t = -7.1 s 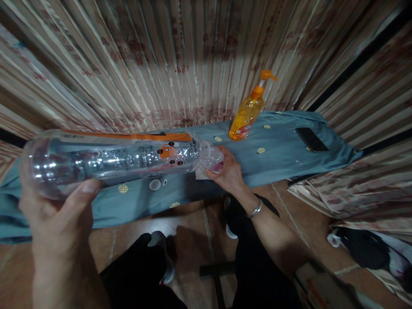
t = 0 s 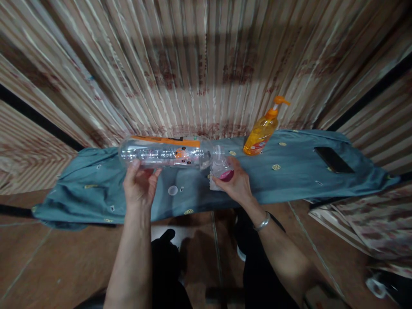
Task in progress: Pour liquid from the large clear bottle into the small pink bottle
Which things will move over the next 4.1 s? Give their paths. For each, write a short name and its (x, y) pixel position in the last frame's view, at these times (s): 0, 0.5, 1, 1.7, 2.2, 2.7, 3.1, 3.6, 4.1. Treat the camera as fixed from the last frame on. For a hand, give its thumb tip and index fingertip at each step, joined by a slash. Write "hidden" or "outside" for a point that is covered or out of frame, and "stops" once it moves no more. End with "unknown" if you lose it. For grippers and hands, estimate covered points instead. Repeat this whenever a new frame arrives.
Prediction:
large clear bottle with orange and grey label: (165, 153) (169, 152) (168, 150) (166, 148) (163, 147) (162, 148) (162, 147) (161, 144) (161, 143)
left hand: (141, 158)/(143, 158) (149, 154)/(154, 155) (158, 156)/(157, 158) (161, 156)/(155, 157) (159, 157)/(152, 161) (160, 158)/(154, 163) (165, 157)/(154, 164) (167, 155)/(152, 149) (169, 156)/(156, 155)

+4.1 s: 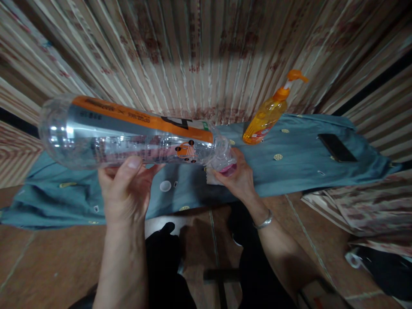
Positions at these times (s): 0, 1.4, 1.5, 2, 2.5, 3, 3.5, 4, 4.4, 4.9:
large clear bottle with orange and grey label: (135, 136) (135, 135) (134, 135) (135, 135) (133, 135) (131, 135) (124, 136) stops
left hand: (148, 156)/(130, 154) (151, 157)/(120, 134) (151, 157)/(118, 130) (151, 157)/(112, 126) (152, 158)/(113, 131) (153, 159)/(112, 130) (148, 160)/(108, 131) (149, 162)/(109, 135) (150, 164)/(109, 139) (149, 163)/(101, 132)

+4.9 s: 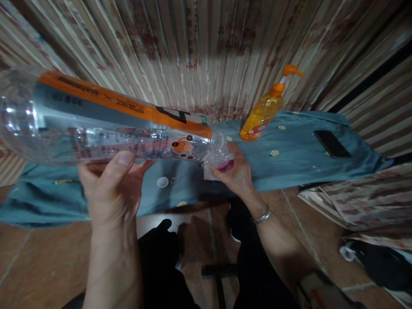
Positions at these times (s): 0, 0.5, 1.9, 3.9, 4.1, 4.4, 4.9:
left hand: (142, 153)/(93, 122) (145, 152)/(90, 115) (143, 152)/(89, 115) unknown

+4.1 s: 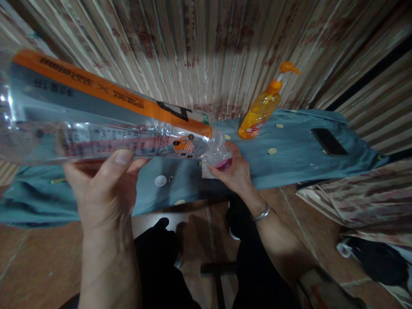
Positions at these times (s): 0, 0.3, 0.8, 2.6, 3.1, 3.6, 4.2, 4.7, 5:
large clear bottle with orange and grey label: (105, 118) (105, 118) (106, 118) (108, 113) (107, 110) (107, 109) (112, 103) (115, 99) (129, 96)
left hand: (141, 148)/(73, 98) (143, 151)/(55, 96) (145, 151)/(38, 88) (160, 175)/(18, 61) (146, 177)/(30, 69) (146, 173)/(48, 81) (154, 174)/(26, 51) (158, 161)/(81, 75) (166, 147)/(70, 67)

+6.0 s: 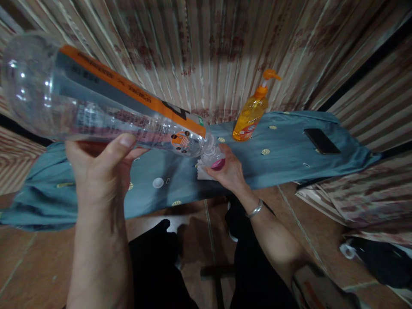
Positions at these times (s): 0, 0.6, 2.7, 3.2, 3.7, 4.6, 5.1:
large clear bottle with orange and grey label: (117, 106) (124, 96) hidden (151, 139) (154, 142) stops
left hand: (147, 137)/(82, 90) (154, 136)/(95, 87) unknown
right hand: (205, 167)/(216, 146) (205, 167)/(216, 146) (205, 167)/(217, 146) (206, 167)/(216, 148) (206, 166)/(219, 145) (211, 163)/(225, 145) (212, 163)/(225, 144)

